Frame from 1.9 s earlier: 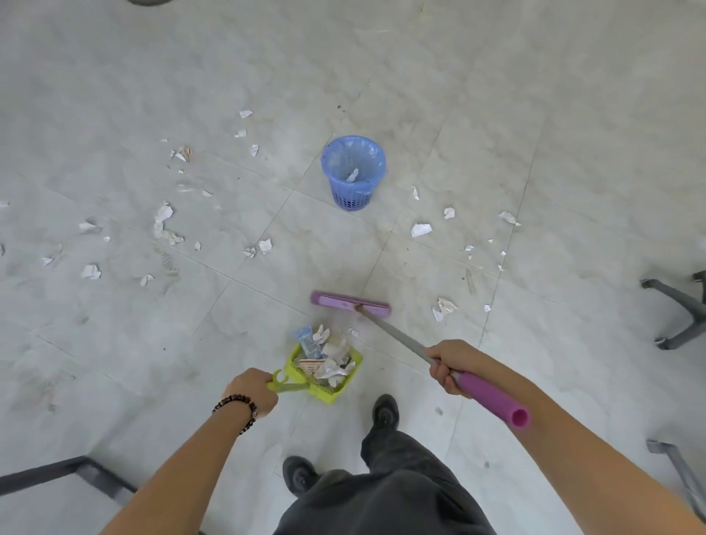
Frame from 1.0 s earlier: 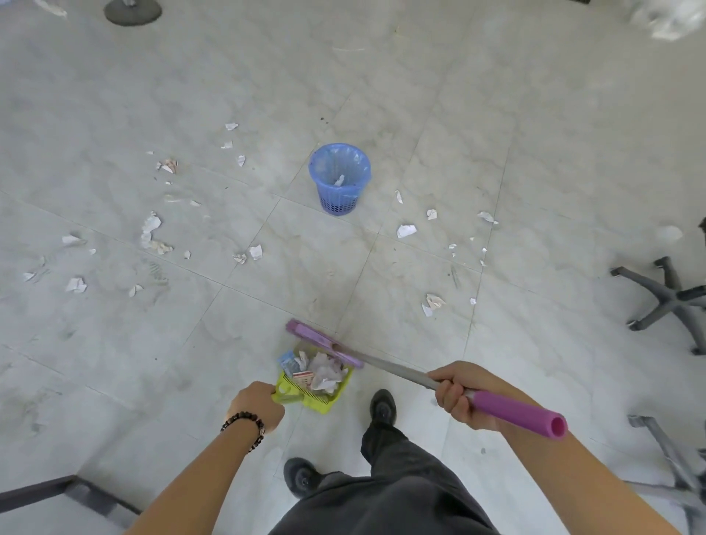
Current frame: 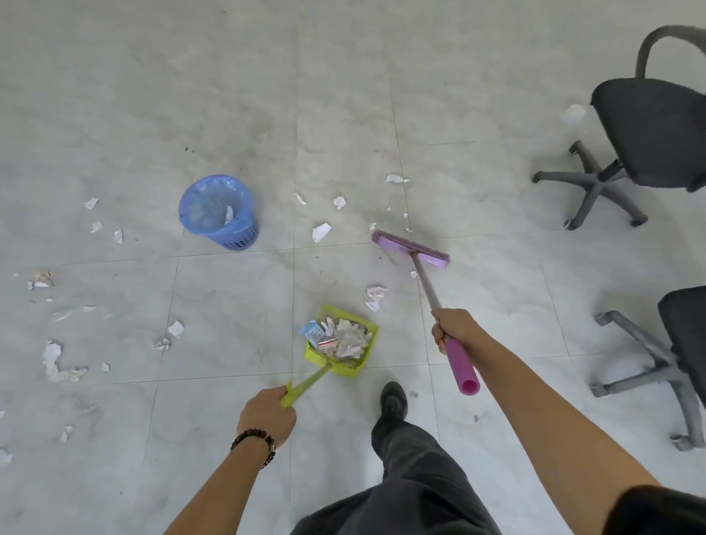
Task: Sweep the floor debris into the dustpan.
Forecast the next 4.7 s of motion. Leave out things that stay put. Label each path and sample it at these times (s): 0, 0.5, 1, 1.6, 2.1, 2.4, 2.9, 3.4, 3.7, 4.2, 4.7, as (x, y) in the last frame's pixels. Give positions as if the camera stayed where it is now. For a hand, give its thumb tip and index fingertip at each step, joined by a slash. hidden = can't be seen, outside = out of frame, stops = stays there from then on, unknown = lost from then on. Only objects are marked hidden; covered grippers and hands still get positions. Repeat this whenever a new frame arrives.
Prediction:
purple broom with grey shaft: (429, 292) (429, 301) (426, 304) (378, 349) (363, 327) (359, 300) (402, 160) (408, 157) (405, 206) (385, 177) (408, 210)
lime-green long-handled dustpan: (335, 351) (348, 324) (327, 323) (316, 330) (289, 348) (278, 314) (342, 200) (347, 171) (328, 165) (326, 173) (321, 181)
heap of crumpled paper and wrappers: (340, 339) (353, 314) (334, 313) (323, 325) (297, 338) (286, 307) (346, 194) (349, 163) (331, 161) (330, 170) (327, 180)
left hand: (280, 407)/(297, 402) (298, 352)/(306, 354) (279, 345)/(284, 347) (275, 335)/(281, 338) (255, 351)/(260, 354) (253, 336)/(249, 339) (299, 226)/(301, 232) (309, 190)/(308, 193) (303, 188)/(302, 184) (300, 193)/(301, 191) (291, 189)/(290, 189)
right hand: (434, 318)/(434, 324) (442, 352)/(440, 355) (445, 344)/(444, 345) (400, 396)/(401, 388) (383, 377)/(387, 372) (375, 350)/(377, 345) (402, 200)/(403, 195) (417, 189)/(413, 190) (420, 247)/(424, 250) (388, 209)/(383, 209) (435, 242)/(432, 242)

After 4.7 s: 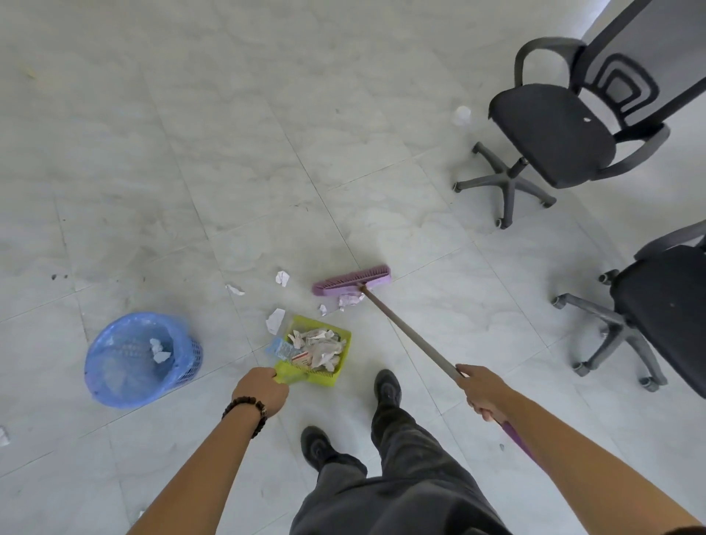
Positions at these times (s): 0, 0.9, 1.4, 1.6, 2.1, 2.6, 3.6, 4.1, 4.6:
purple broom with grey shaft: (415, 336) (374, 354) (349, 327) (351, 364) (353, 335) (299, 322) (242, 321) (293, 365) (301, 352)
lime-green long-handled dustpan: (313, 359) (294, 366) (288, 371) (289, 374) (279, 391) (248, 411) (232, 420) (234, 419) (239, 422)
heap of crumpled paper and wrappers: (316, 349) (298, 353) (290, 358) (291, 360) (280, 379) (248, 398) (230, 406) (229, 406) (235, 410)
left hand: (279, 387)/(281, 392) (251, 387)/(256, 392) (241, 409)/(247, 406) (246, 405)/(249, 407) (232, 433)/(238, 434) (213, 476)/(217, 479) (210, 466)/(212, 470) stops
right hand: (470, 378)/(457, 367) (415, 376)/(404, 367) (373, 377)/(368, 374) (388, 425)/(382, 424) (385, 358)/(382, 350) (323, 345)/(321, 351) (270, 348)/(266, 347) (336, 387)/(343, 399) (338, 376)/(341, 387)

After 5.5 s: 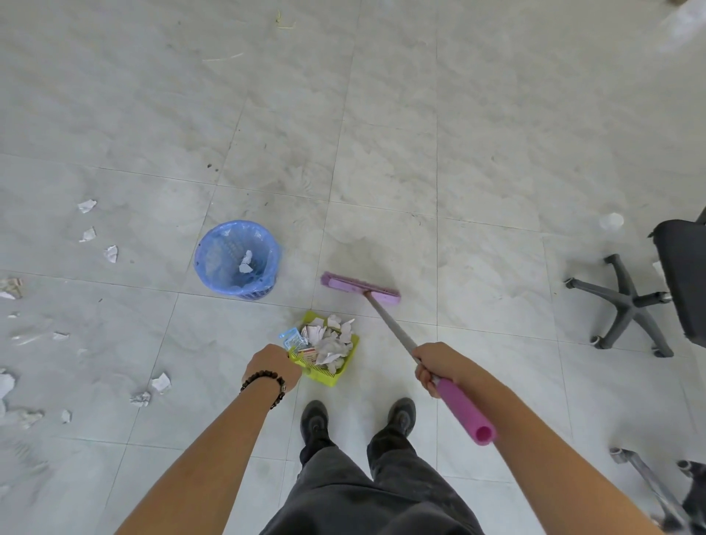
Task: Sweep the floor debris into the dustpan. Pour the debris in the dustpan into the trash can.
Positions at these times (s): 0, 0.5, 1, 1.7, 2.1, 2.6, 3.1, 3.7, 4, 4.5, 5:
purple broom with grey shaft: (397, 330) (376, 380) (422, 377) (430, 395) (410, 356) (389, 306) (379, 274) (359, 353) (356, 350) (355, 354) (344, 353)
lime-green long-handled dustpan: (321, 355) (323, 367) (324, 384) (304, 428) (235, 399) (228, 323) (199, 293) (219, 282) (211, 275) (191, 271) (181, 266)
heap of crumpled paper and wrappers: (323, 342) (325, 361) (328, 372) (303, 415) (226, 375) (223, 303) (198, 273) (229, 269) (221, 263) (203, 259) (195, 254)
left hand: (286, 370)/(288, 373) (285, 378)/(286, 380) (293, 456)/(304, 449) outside/(300, 525) outside/(230, 499) (224, 452)/(216, 409) (185, 406)/(186, 369) (202, 388)/(216, 343) (237, 356)/(220, 358) (244, 338)/(252, 337) (245, 352)/(251, 345)
right hand: (412, 358)/(414, 365) (395, 426)/(391, 428) (445, 401)/(462, 395) (471, 409)/(476, 400) (467, 372)/(455, 352) (435, 333)/(427, 315) (423, 305)/(408, 287) (368, 351)/(367, 349) (370, 354)/(368, 347) (365, 363)/(369, 355) (357, 362)/(360, 358)

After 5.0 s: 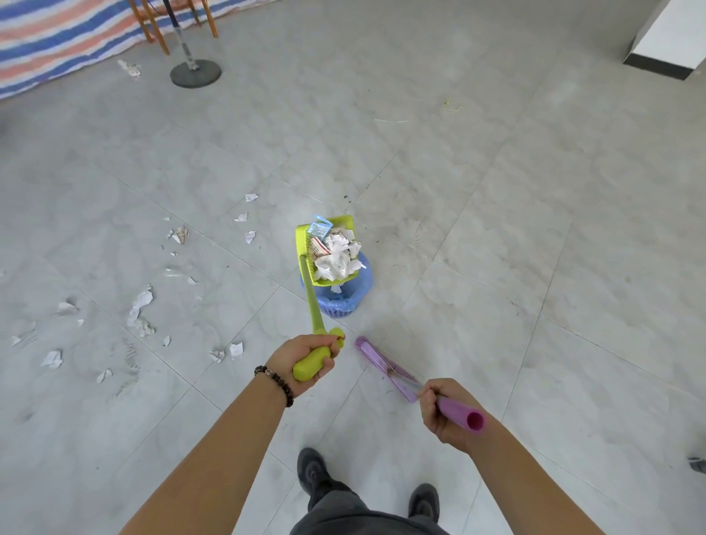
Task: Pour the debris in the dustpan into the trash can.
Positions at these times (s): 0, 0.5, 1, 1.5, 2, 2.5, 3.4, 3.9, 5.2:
purple broom with grey shaft: (411, 382) (417, 387) (417, 388) (416, 389) (415, 393) (415, 398) (441, 382) (454, 370) (412, 360)
lime-green long-handled dustpan: (322, 256) (328, 257) (324, 250) (336, 257) (337, 256) (336, 257) (321, 277) (342, 275) (321, 235)
heap of crumpled paper and wrappers: (334, 252) (342, 272) (337, 266) (345, 268) (342, 271) (344, 274) (331, 285) stops
left hand: (336, 339)/(342, 337) (327, 398)/(325, 385) (326, 392)/(323, 379) (328, 409)/(328, 395) (315, 410)/(317, 400) (326, 436)/(325, 425) (335, 381)/(339, 379) (347, 372)/(349, 366) (308, 375)/(306, 365)
right hand: (420, 395)/(425, 393) (424, 401)/(427, 397) (424, 401)/(426, 398) (425, 401)/(427, 400) (425, 406)/(426, 403) (422, 412)/(420, 409) (446, 426)/(450, 424) (471, 426)/(470, 422) (430, 415)/(424, 407)

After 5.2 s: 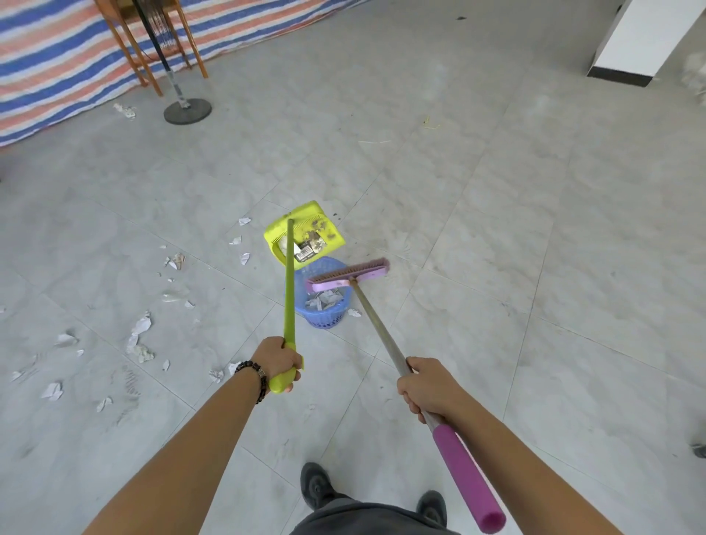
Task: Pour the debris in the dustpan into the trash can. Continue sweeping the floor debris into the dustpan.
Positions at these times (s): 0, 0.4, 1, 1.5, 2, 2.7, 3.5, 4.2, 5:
purple broom with grey shaft: (388, 342) (393, 340) (392, 340) (380, 329) (402, 337) (385, 336) (399, 299) (409, 318) (389, 323)
lime-green long-handled dustpan: (301, 238) (311, 239) (300, 240) (299, 241) (297, 241) (211, 346) (347, 338) (336, 343) (286, 349)
left hand: (297, 368)/(294, 358) (305, 362)/(303, 353) (301, 358)/(301, 349) (315, 348)/(317, 346) (308, 357)/(306, 348) (262, 377)/(264, 376) (328, 360)/(334, 370) (338, 359)/(341, 363) (317, 373)/(309, 374)
right hand: (407, 391)/(402, 385) (413, 392)/(403, 386) (411, 385)/(407, 379) (396, 371)/(392, 363) (417, 378)/(413, 373) (392, 367)/(389, 364) (411, 321)/(409, 323) (430, 340)/(428, 337) (401, 344)/(402, 339)

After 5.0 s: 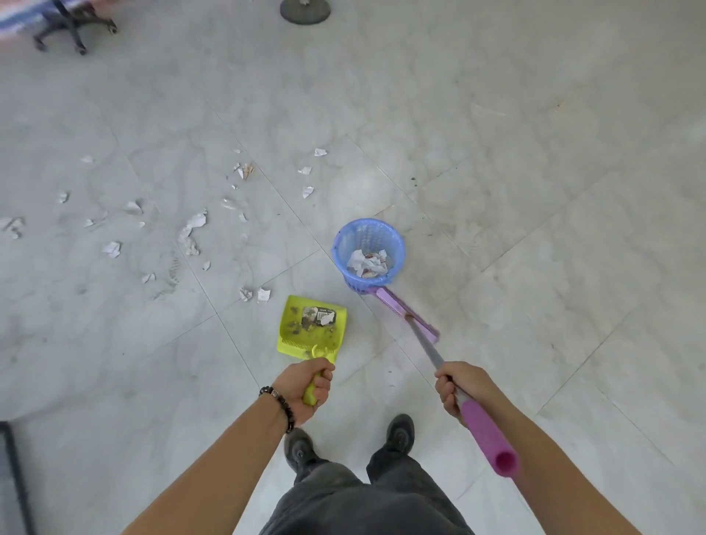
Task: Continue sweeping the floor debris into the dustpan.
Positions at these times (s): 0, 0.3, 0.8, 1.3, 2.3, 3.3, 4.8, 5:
purple broom with grey shaft: (431, 352) (438, 355) (460, 361) (457, 348) (398, 261) (268, 280) (161, 149) (182, 165)
lime-green long-handled dustpan: (312, 330) (294, 273) (320, 214) (381, 258) (264, 193) (178, 293) (131, 203) (139, 203)
left hand: (335, 368)/(326, 368) (333, 364)/(327, 361) (327, 387)/(321, 368) (331, 398)/(313, 409) (285, 334)/(276, 334) (189, 324)/(182, 323) (132, 243)/(127, 247) (137, 243)/(137, 246)
right hand: (436, 380)/(439, 378) (441, 381)/(441, 382) (450, 386)/(452, 381) (453, 368)/(459, 374) (392, 310)/(394, 302) (295, 300)/(295, 305) (179, 155)/(179, 163) (212, 165)/(211, 174)

